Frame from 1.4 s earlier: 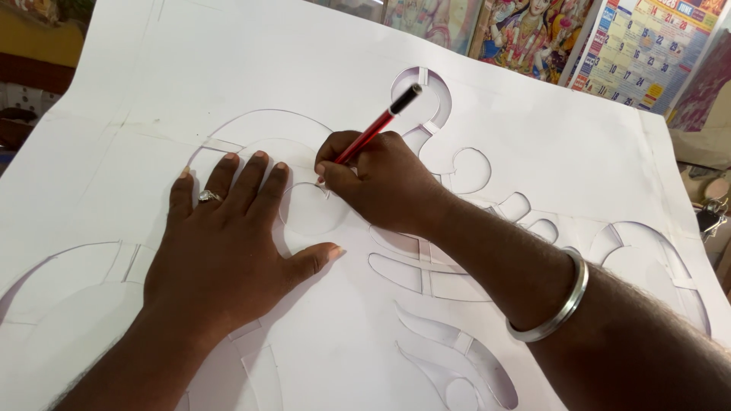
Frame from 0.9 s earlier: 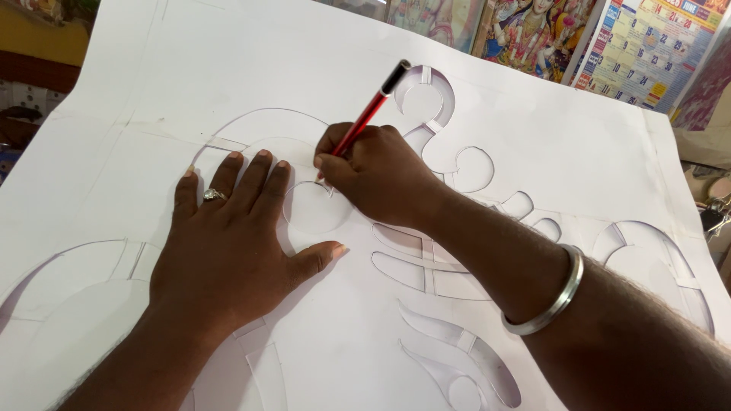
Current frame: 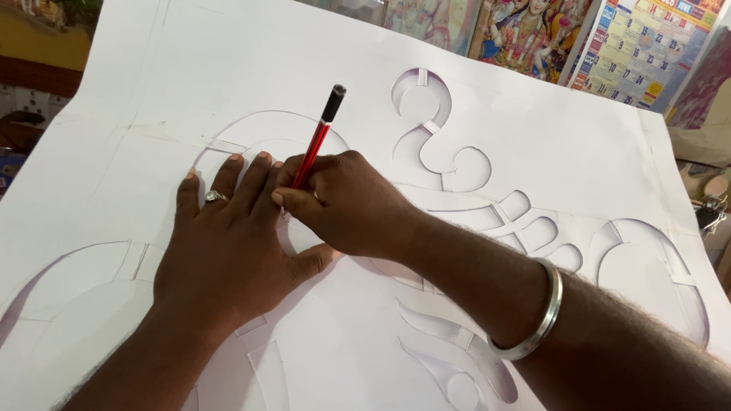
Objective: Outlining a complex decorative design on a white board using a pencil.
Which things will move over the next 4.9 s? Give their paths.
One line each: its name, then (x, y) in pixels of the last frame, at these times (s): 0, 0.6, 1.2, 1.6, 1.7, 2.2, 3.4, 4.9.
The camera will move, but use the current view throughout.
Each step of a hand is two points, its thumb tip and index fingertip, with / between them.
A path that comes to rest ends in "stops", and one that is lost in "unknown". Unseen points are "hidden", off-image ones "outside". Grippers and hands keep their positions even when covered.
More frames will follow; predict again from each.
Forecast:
red pencil with black end: (316, 142) (380, 145) (409, 118) (379, 101) (363, 100) (364, 107) (375, 91) (361, 97)
left hand: (330, 256)/(285, 167) (335, 254)/(275, 162) (336, 253)/(277, 163) (338, 251)/(306, 173) (339, 251)/(306, 173) stops
right hand: (278, 195)/(292, 203) (340, 199)/(350, 213) (363, 155)/(364, 167) (337, 144)/(340, 161) (328, 145)/(334, 161) (326, 161)/(335, 180) (332, 140)/(337, 160) (316, 127)/(324, 150)

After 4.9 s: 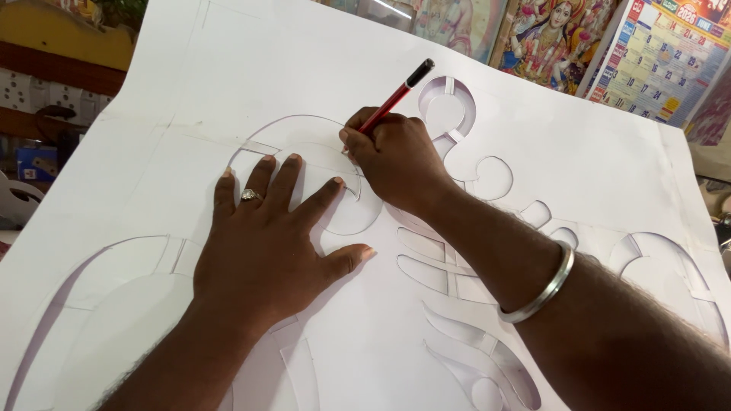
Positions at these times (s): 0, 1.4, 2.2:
red pencil with black end: (392, 102) (343, 94) (418, 117)
right hand: (346, 130)/(350, 153) (302, 124)/(313, 140) (374, 148)/(380, 162)

